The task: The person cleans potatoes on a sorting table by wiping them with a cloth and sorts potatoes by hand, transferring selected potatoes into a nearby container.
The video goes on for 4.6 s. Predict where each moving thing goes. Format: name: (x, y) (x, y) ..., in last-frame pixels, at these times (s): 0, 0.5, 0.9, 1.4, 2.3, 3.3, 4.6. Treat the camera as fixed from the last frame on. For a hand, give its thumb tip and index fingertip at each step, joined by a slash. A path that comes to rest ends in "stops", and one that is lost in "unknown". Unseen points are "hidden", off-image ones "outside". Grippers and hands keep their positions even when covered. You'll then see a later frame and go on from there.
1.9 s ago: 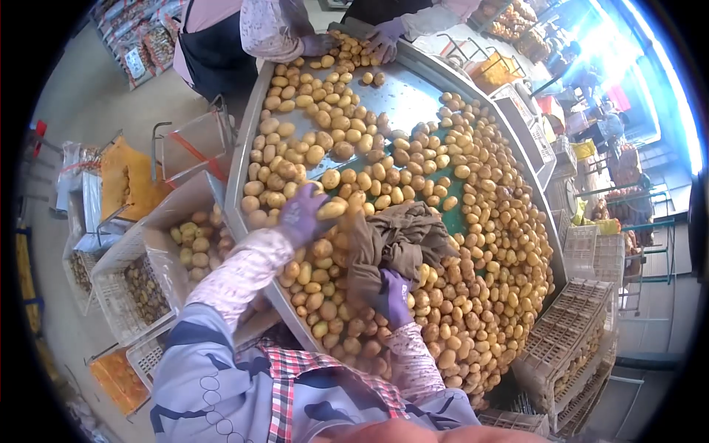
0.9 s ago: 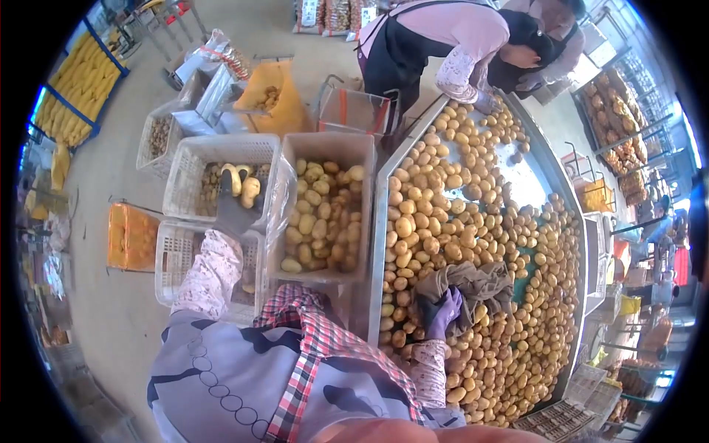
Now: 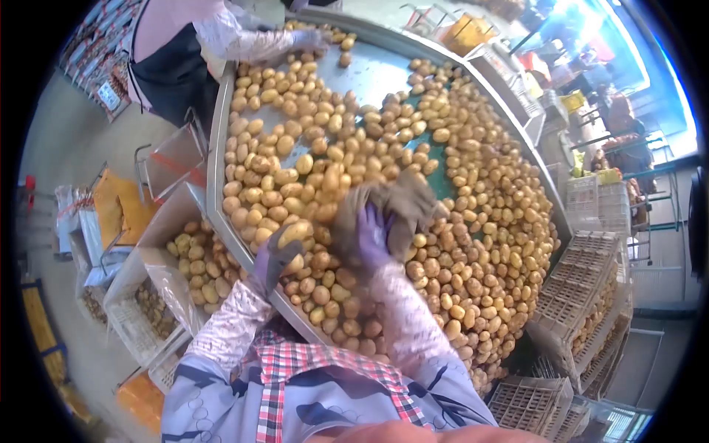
brown wiping cloth: (388, 213) (415, 165) (451, 272) (406, 223) (399, 241) (385, 206) (411, 216)
left hand: (300, 242)/(302, 229) (285, 237)/(289, 220) (276, 247)/(291, 227) (274, 243)/(287, 225) (195, 301)/(195, 289) (223, 272)/(219, 265) (281, 235)/(279, 227)
right hand: (358, 223)/(360, 205) (385, 213)/(400, 206) (492, 318)/(490, 303) (393, 251)/(400, 228) (413, 301)/(415, 282) (353, 200)/(348, 188) (409, 211)/(422, 198)

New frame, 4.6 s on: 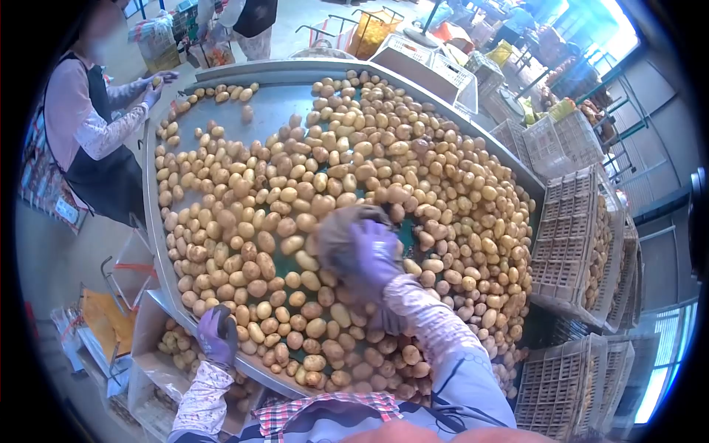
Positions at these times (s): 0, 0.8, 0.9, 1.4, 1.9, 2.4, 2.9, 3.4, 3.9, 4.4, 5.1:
brown wiping cloth: (357, 249) (314, 270) (314, 270) (314, 270) (314, 270) (315, 283) (327, 308) (382, 272) (363, 203) (460, 276) (459, 195)
small yellow potato: hidden hidden hidden hidden (274, 325) (182, 401) hidden hidden hidden hidden hidden
left hand: (232, 319)/(228, 311) (234, 318)/(231, 313) (233, 320)/(229, 313) (235, 317)/(231, 310) (283, 331)/(277, 309) (173, 400)/(175, 393) (209, 350)/(200, 338) (223, 337)/(220, 325) (226, 335)/(224, 323) (224, 329)/(222, 321) (224, 324)/(222, 315)
right hand: (349, 249)/(358, 229) (368, 175)/(371, 169) (391, 152)/(400, 147) (372, 195)/(376, 170) (299, 245)/(305, 214) (326, 302)/(331, 283) (348, 294)/(350, 289) (373, 254)/(385, 236) (332, 200)/(328, 193) (512, 251)/(501, 249) (414, 171)/(428, 157)

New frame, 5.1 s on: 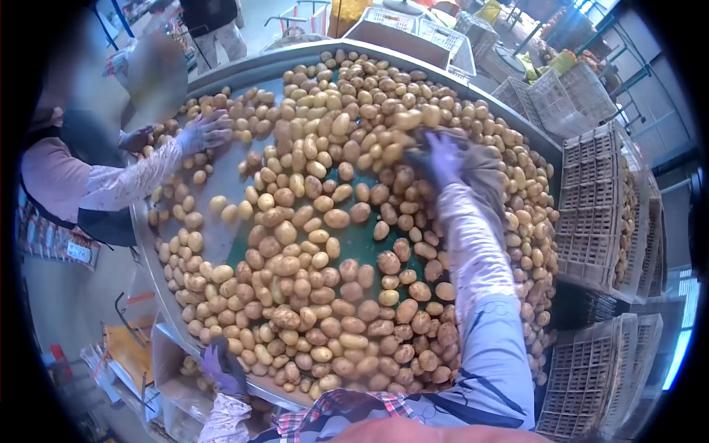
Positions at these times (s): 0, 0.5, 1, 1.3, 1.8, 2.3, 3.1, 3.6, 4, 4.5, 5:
brown wiping cloth: (468, 172) (358, 227) (352, 249) (317, 175) (339, 235) (380, 293) (338, 237) (335, 303) (319, 227) (360, 258) (345, 267)
left hand: (229, 352)/(225, 343) (224, 358)/(223, 351) (221, 357)/(219, 350) (223, 354)/(221, 346) (223, 361)/(221, 355) (222, 357)/(220, 350) (229, 353)/(216, 341) (266, 362)/(243, 334) (233, 257)/(217, 237) (269, 287)/(247, 264) (292, 285)/(269, 250)
right hand: (410, 152)/(425, 134) (301, 277)/(295, 255) (313, 280)/(307, 259) (257, 197)/(260, 164) (328, 280)/(324, 262) (339, 359)/(342, 335) (339, 276)/(334, 268) (304, 385)/(293, 363) (258, 238)/(236, 220) (395, 264)/(392, 250) (385, 257)/(395, 225)

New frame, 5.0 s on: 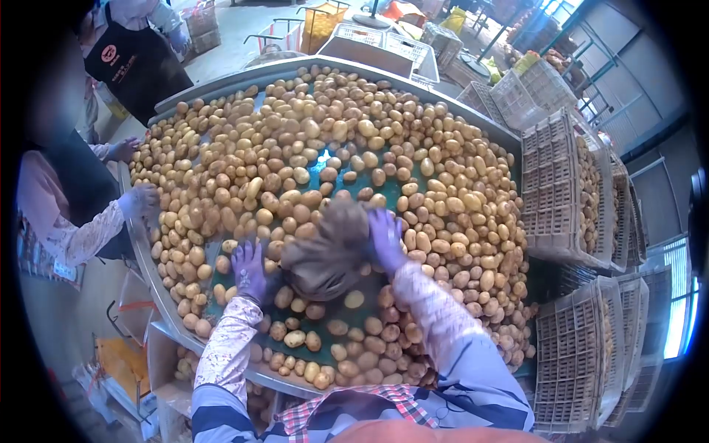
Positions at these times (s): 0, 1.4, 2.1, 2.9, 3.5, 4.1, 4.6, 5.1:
brown wiping cloth: (328, 253) (329, 269) (455, 234) (327, 266) (331, 200) (346, 204) stops
round yellow potato: hidden (288, 297) (259, 354) (271, 334) hidden hidden hidden (338, 304)
left hand: (282, 269)/(260, 238) (282, 282)/(291, 274) (265, 346)/(261, 335) (281, 326)/(276, 312) (297, 235)/(297, 222) (318, 237)/(319, 223) (319, 238)/(319, 225) (349, 299)/(352, 277)
right hand: (363, 236)/(369, 208) (338, 266)/(336, 243) (498, 199)/(519, 189) (309, 274)/(297, 249) (342, 175)/(355, 167) (415, 201)/(416, 194) (441, 193)/(443, 183) (403, 240)/(388, 228)

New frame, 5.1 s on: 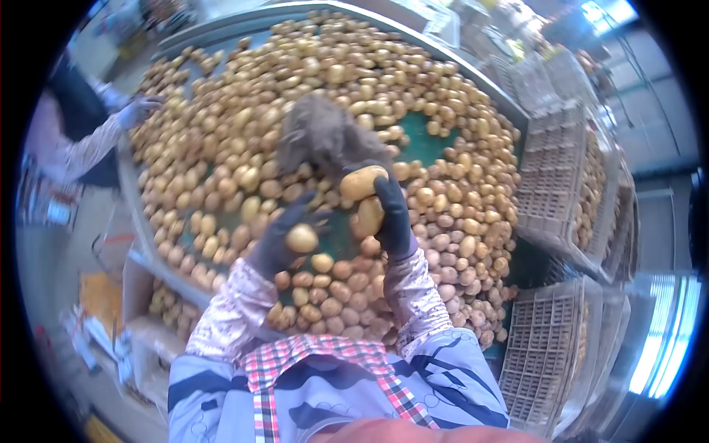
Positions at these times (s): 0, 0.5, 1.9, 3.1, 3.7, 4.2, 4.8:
brown wiping cloth: (328, 138) (335, 136) (312, 167) (307, 143) (424, 268) (405, 228) (302, 232)
round yellow potato: (301, 238) (222, 301) hidden hidden hidden hidden hidden
pair of large oblong potatoes: (366, 197) (216, 281) hidden hidden hidden hidden hidden
oval yellow potato: hidden hidden hidden hidden (329, 323) (283, 306) (214, 273)
left hand: (314, 235)/(320, 211) (219, 282)/(215, 266) (253, 206)/(244, 185) (256, 230)/(238, 216) (330, 332)/(334, 312) (316, 277)/(308, 248) (219, 278)/(220, 251)
right hand: (376, 178)/(363, 165) (360, 133)/(360, 123) (345, 140)/(356, 127) (318, 148)/(313, 129) (466, 284)/(470, 268) (411, 254)/(427, 235) (323, 263)/(323, 250)

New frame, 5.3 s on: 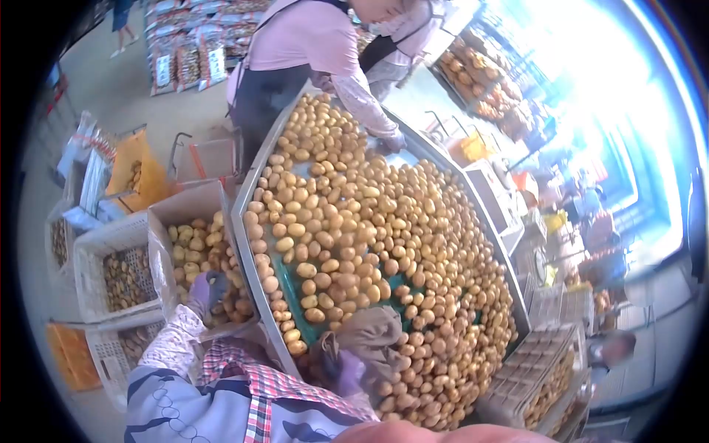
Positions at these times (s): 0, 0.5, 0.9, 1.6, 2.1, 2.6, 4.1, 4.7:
brown wiping cloth: (363, 343) (398, 262) (417, 358) (435, 314) (402, 290) (402, 290) (360, 330) (398, 267)
left hand: (218, 277)/(221, 280) (280, 268)/(277, 245) (379, 344)/(399, 330) (417, 291)/(425, 291) (395, 197)/(398, 193) (389, 222)/(390, 218) (325, 342)/(339, 310) (365, 262)/(377, 247)
right hand: (326, 352)/(333, 352) (367, 238)/(364, 241) (452, 372)/(442, 364) (456, 298)/(462, 299) (416, 276)/(418, 269) (425, 274)/(426, 269) (352, 353)/(359, 346) (393, 286)/(395, 281)

